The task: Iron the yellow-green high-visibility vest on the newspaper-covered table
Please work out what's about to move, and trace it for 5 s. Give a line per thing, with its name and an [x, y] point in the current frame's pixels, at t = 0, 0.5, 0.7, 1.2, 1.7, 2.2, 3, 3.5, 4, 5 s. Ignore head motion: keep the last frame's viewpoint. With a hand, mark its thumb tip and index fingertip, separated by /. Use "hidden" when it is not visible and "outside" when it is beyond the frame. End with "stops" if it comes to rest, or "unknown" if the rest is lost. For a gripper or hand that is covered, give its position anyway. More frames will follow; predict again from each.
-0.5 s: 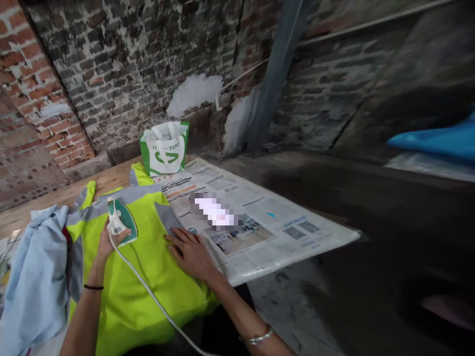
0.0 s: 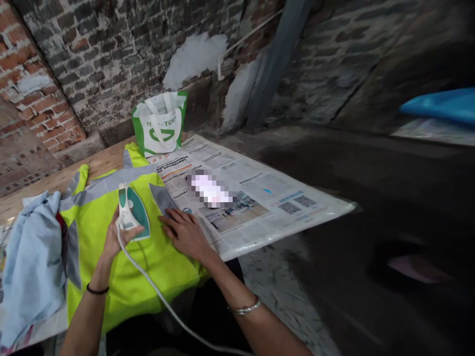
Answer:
green and white iron: [132, 213] [137, 224] [130, 253] [99, 217] [98, 220] [96, 223] [120, 219] [138, 208] [133, 216] [122, 233]
left hand: [141, 227]/[130, 210] [147, 243]/[136, 226] [139, 279]/[129, 255] [109, 223]/[97, 213] unknown
right hand: [165, 226]/[158, 218] [164, 224]/[157, 217] [166, 226]/[158, 219] [167, 228]/[160, 221] [169, 229]/[161, 221] [167, 227]/[158, 220] [164, 224]/[157, 217] [165, 223]/[158, 216] [164, 223]/[157, 216] [137, 236]/[131, 223]

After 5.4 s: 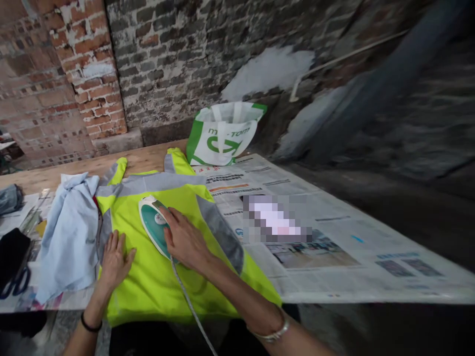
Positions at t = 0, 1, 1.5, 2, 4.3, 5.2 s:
green and white iron: [158, 226] [149, 211] [171, 246] hidden hidden [167, 200]
left hand: [131, 249]/[123, 234] [127, 246]/[120, 232] [127, 247]/[121, 233] [125, 250]/[120, 235] [124, 246]/[114, 230] [123, 243]/[117, 229]
right hand: [164, 228]/[156, 207] [145, 214]/[150, 191] [176, 241]/[168, 221] unknown

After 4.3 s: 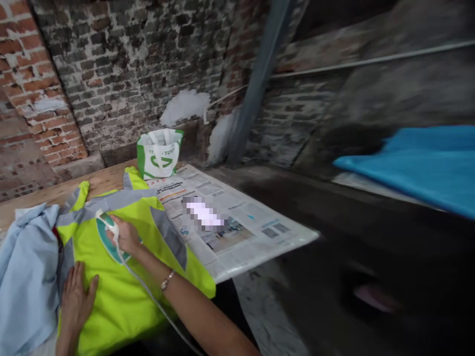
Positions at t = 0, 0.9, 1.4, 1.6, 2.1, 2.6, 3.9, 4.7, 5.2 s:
green and white iron: hidden [128, 221] [133, 253] [127, 232] [137, 279] [105, 254] [141, 230] [135, 220] [130, 199]
yellow-green high-visibility vest: [121, 259] [121, 259] [121, 259] [121, 259] [121, 259] [121, 259] [121, 259] [123, 247] [124, 229]
left hand: [94, 278]/[83, 263] [93, 275]/[86, 260] [100, 279]/[92, 265] [101, 283]/[91, 268] [97, 280]/[89, 268] [94, 280]/[87, 266] [92, 278]/[87, 265] [115, 217]/[115, 211] [115, 200]/[112, 196]

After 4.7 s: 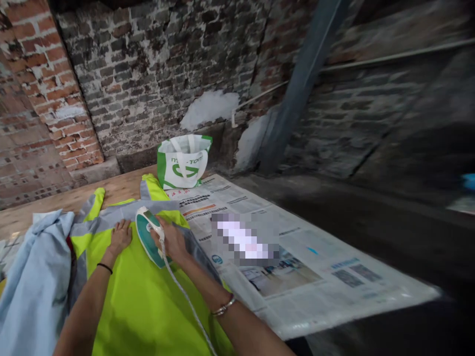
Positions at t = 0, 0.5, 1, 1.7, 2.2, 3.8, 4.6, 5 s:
green and white iron: [152, 237] [146, 211] [149, 241] [144, 263] [131, 263] hidden [161, 246] [151, 219]
yellow-green high-visibility vest: [137, 269] [138, 244] [137, 254] [139, 256] [134, 263] stops
left hand: [129, 230]/[129, 222] [130, 210]/[127, 205] [141, 299]/[135, 270] [84, 231]/[87, 226] [132, 319]/[119, 286] [166, 329]/[157, 287] outside/[180, 311] outside/[180, 314]
right hand: [152, 232]/[151, 219] [147, 206]/[147, 198] [150, 235]/[147, 225] [143, 257]/[139, 247] [128, 255]/[125, 243] unknown

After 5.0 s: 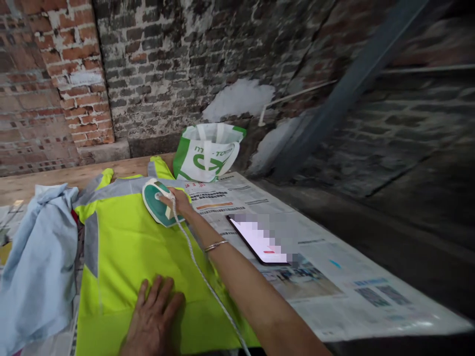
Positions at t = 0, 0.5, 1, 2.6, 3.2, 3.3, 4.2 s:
green and white iron: [160, 203] [157, 242] [146, 216] [171, 234] [153, 202] [152, 200] [141, 207]
left hand: outside/[182, 296] outside/[183, 299] [151, 311]/[137, 272] [124, 294]/[104, 266] [168, 317]/[163, 277] [168, 315]/[162, 276] [174, 322]/[164, 277]
right hand: [160, 196]/[161, 194] [165, 235]/[155, 225] [150, 213]/[150, 212] [174, 227]/[173, 224] [156, 198]/[157, 198] [154, 195]/[154, 197] [141, 201]/[143, 203]

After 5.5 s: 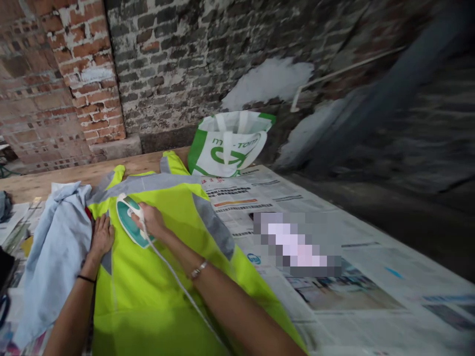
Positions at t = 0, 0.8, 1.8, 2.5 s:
green and white iron: [134, 220] [199, 248] [176, 210] [166, 203]
left hand: [110, 226]/[109, 218] [112, 227]/[110, 214] [198, 310]/[190, 277] [186, 306]/[173, 269]
right hand: [133, 215]/[134, 214] [204, 242]/[205, 241] [177, 204]/[179, 205] [170, 197]/[172, 199]

